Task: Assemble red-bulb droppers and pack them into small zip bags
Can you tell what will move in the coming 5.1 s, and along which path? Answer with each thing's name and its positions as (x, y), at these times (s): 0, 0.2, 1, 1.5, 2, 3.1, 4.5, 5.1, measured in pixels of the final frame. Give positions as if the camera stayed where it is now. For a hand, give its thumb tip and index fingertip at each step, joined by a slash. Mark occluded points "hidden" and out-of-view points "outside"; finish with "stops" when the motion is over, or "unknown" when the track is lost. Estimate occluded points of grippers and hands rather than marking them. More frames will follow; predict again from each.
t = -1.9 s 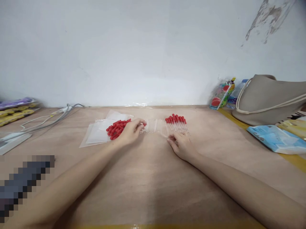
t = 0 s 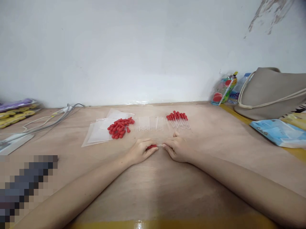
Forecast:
red rubber bulb: (153, 146) (153, 147) (171, 115) hidden hidden hidden hidden hidden
clear glass dropper tube: (161, 146) (161, 146) (175, 121) hidden hidden hidden hidden hidden
red rubber bulb: hidden hidden hidden hidden hidden (150, 140) (152, 146) (159, 136)
clear glass dropper tube: hidden hidden hidden hidden (164, 124) (163, 138) (161, 145) (167, 137)
left hand: (157, 148)/(158, 148) (157, 148)/(159, 148) (155, 146)/(156, 141) (155, 146)/(156, 143) (143, 134)/(140, 132) (152, 140)/(154, 141) (157, 148)/(158, 146) (154, 144)/(154, 134)
right hand: (164, 145)/(167, 150) (163, 145)/(166, 151) (172, 119)/(174, 124) (169, 119)/(172, 124) (168, 124)/(170, 127) (170, 141)/(168, 142) (165, 144)/(164, 147) (170, 136)/(171, 140)

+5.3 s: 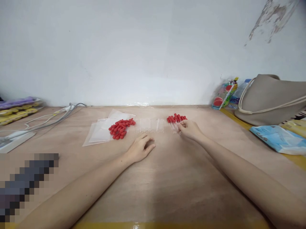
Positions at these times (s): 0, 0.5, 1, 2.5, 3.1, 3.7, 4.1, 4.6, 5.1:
red rubber bulb: hidden hidden hidden (149, 145) (150, 142) (153, 147) (151, 149) (151, 149) (177, 118)
clear glass dropper tube: hidden hidden hidden (167, 138) (161, 143) (161, 146) (160, 148) (160, 149) (181, 123)
left hand: (154, 145)/(154, 142) (154, 146)/(154, 144) (150, 139)/(149, 139) (145, 146)/(149, 145) (152, 143)/(155, 143) (154, 148)/(157, 149) (156, 151)/(157, 150) (156, 151)/(156, 149) (143, 142)/(143, 137)
right hand: (178, 124)/(179, 129) (173, 122)/(173, 125) (167, 124)/(168, 127) (176, 141)/(170, 138) (168, 145)/(167, 146) (167, 146)/(166, 148) (165, 147)/(165, 151) (163, 147)/(167, 154) (176, 125)/(177, 130)

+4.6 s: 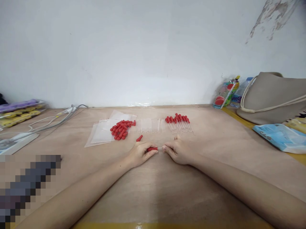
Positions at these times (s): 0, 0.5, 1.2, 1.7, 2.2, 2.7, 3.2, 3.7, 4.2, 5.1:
red rubber bulb: (153, 149) (178, 117) hidden hidden hidden hidden hidden hidden hidden hidden
clear glass dropper tube: (161, 149) (182, 122) hidden hidden hidden hidden hidden hidden hidden hidden
red rubber bulb: (140, 138) (139, 138) (140, 137) (141, 137) (143, 138) (150, 140) (153, 147) (152, 150) (151, 147) (165, 120)
clear glass dropper tube: hidden hidden hidden (162, 125) (166, 132) (160, 140) (161, 145) (161, 148) (160, 147) (166, 126)
left hand: (157, 151)/(158, 149) (145, 142)/(144, 137) (142, 139)/(142, 137) (142, 139)/(144, 139) (145, 140)/(147, 137) (152, 142)/(155, 141) (155, 148)/(157, 147) (157, 151)/(158, 151) (155, 149)/(157, 142) (152, 146)/(153, 144)
right hand: (164, 147)/(168, 154) (177, 124)/(179, 129) (170, 124)/(173, 129) (164, 125)/(166, 127) (170, 135)/(167, 133) (167, 143)/(163, 142) (167, 144)/(165, 146) (164, 147)/(166, 152) (164, 146)/(167, 151) (166, 124)/(167, 126)

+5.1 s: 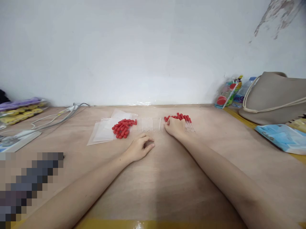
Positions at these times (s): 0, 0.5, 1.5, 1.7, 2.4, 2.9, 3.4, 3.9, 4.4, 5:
red rubber bulb: hidden hidden hidden (148, 127) (153, 141) (155, 144) (155, 147) (159, 133) (168, 116) hidden
clear glass dropper tube: hidden (163, 126) (164, 139) (164, 140) (164, 141) (162, 144) (163, 147) (167, 136) (172, 122) hidden
left hand: (153, 144)/(155, 142) (153, 144)/(155, 142) (139, 118)/(137, 121) (146, 129)/(146, 129) (155, 142)/(157, 142) (156, 145)/(158, 145) (158, 149)/(159, 148) (154, 145)/(154, 136) (153, 146)/(154, 144) (153, 146)/(154, 144)
right hand: (167, 123)/(169, 125) (167, 125)/(168, 129) (169, 141)/(171, 143) (170, 142)/(171, 143) (168, 142)/(169, 143) (166, 144)/(166, 146) (165, 145)/(165, 148) (169, 137)/(166, 138) (170, 120)/(171, 123) (166, 123)/(168, 126)

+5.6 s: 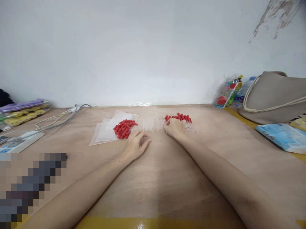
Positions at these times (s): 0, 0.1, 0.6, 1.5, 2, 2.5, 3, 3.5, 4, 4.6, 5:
red rubber bulb: hidden hidden hidden (154, 141) (157, 147) (155, 150) (154, 148) (181, 118) (174, 119) hidden hidden
clear glass dropper tube: (164, 122) (165, 120) (172, 137) (163, 141) (164, 146) (164, 148) (162, 148) (184, 124) hidden hidden hidden
clear glass dropper tube: hidden hidden hidden hidden hidden hidden hidden hidden hidden (163, 126) (168, 133)
left hand: (148, 139)/(147, 137) (139, 133)/(138, 132) (127, 127)/(124, 129) (157, 144)/(158, 142) (159, 149)/(161, 149) (160, 152)/(160, 151) (160, 150)/(159, 150) (154, 146)/(156, 142) (154, 146)/(157, 142) (154, 146)/(157, 142) (132, 126)/(132, 124)
right hand: (166, 123)/(168, 127) (167, 125)/(169, 127) (178, 140)/(180, 142) (170, 144)/(166, 143) (170, 146)/(167, 147) (168, 147)/(170, 151) (164, 147)/(167, 152) (181, 126)/(181, 131) (171, 121)/(172, 125) (165, 125)/(167, 128) (174, 136)/(174, 138)

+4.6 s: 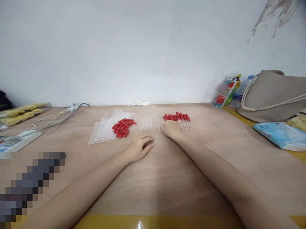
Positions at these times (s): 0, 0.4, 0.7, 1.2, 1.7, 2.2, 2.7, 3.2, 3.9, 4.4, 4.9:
red rubber bulb: hidden hidden hidden (153, 137) (154, 145) (155, 142) (155, 143) (155, 148) (154, 144) (170, 117) (166, 115)
clear glass dropper tube: (162, 125) (167, 132) (167, 135) (168, 136) (168, 140) (165, 142) (163, 144) (164, 147) (163, 145) (174, 122) (169, 121)
left hand: (153, 145)/(156, 141) (131, 125)/(130, 123) (125, 123)/(124, 123) (149, 135)/(148, 135) (157, 147)/(159, 145) (158, 143)/(159, 143) (158, 145)/(159, 145) (160, 150)/(161, 149) (157, 147)/(158, 140) (155, 146)/(156, 144) (155, 146)/(156, 144)
right hand: (164, 124)/(166, 127) (173, 135)/(173, 136) (174, 140)/(170, 138) (175, 140)/(172, 139) (173, 142)/(170, 141) (169, 144)/(167, 144) (167, 148)/(166, 147) (168, 147)/(165, 149) (165, 144)/(165, 149) (172, 121)/(171, 124) (167, 119)/(168, 124)

